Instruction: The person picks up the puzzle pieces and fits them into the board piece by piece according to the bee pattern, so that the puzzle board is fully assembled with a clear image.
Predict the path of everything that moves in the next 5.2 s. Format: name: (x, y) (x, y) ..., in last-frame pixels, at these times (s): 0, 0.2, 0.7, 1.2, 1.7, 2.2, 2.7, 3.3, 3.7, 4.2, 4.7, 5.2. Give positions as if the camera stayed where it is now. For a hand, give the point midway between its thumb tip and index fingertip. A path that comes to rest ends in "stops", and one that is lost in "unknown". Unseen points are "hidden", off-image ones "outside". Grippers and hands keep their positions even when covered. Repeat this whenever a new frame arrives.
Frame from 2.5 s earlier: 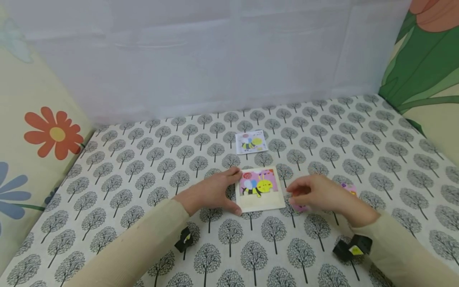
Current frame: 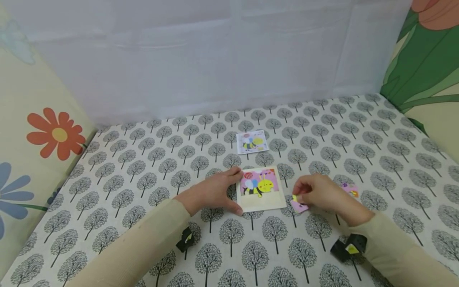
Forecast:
pink puzzle piece with bee tail: (298, 205) (298, 205) (294, 203) (283, 199) (266, 199) (253, 198) (247, 198) stops
right hand: (280, 197) (280, 197) (275, 193) (266, 190) (252, 190) (239, 191) (233, 192) (232, 194) (232, 197) stops

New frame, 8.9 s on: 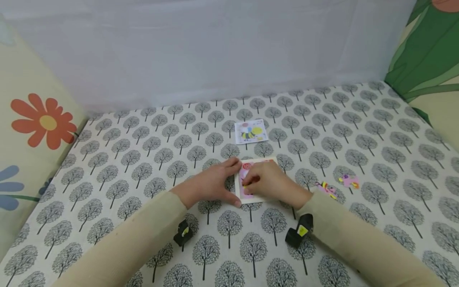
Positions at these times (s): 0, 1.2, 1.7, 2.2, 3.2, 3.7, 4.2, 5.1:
right hand: (228, 189) (228, 177) (240, 173) (256, 174) (288, 181) (299, 186) (307, 190) (310, 194)

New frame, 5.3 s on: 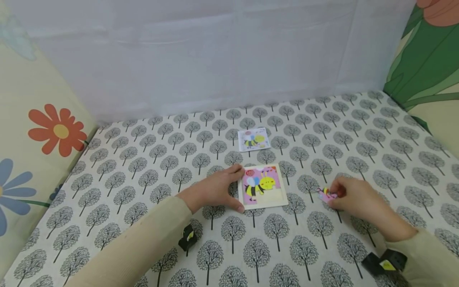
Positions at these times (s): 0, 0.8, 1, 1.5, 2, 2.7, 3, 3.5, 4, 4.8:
pink puzzle piece with bee stripes: (327, 195) (325, 195) (326, 194) (318, 187) (305, 184) (284, 184) (276, 187) (264, 191) (263, 194) (261, 195)
right hand: (313, 199) (311, 193) (312, 190) (304, 182) (294, 179) (272, 179) (264, 181) (252, 186) (250, 189) (249, 192)

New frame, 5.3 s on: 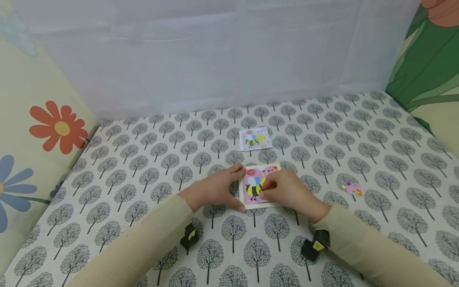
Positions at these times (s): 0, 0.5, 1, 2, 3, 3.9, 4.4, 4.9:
right hand: (247, 194) (247, 195) (247, 195) (247, 193) (251, 186) (305, 176) (324, 175) (328, 180)

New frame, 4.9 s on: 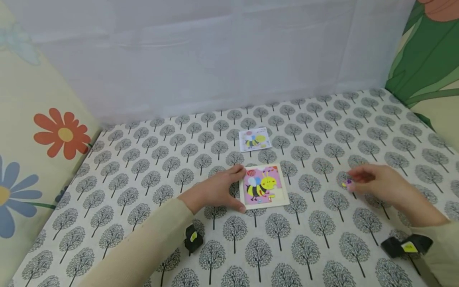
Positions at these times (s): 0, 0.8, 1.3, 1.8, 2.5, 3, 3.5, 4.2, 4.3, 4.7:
pink puzzle piece with honey pot: (351, 186) (351, 185) (352, 184) (356, 190) (331, 190) (305, 189) (286, 192) (276, 195) stops
right hand: (328, 179) (329, 183) (332, 186) (334, 187) (312, 184) (287, 184) (271, 186) (263, 189) stops

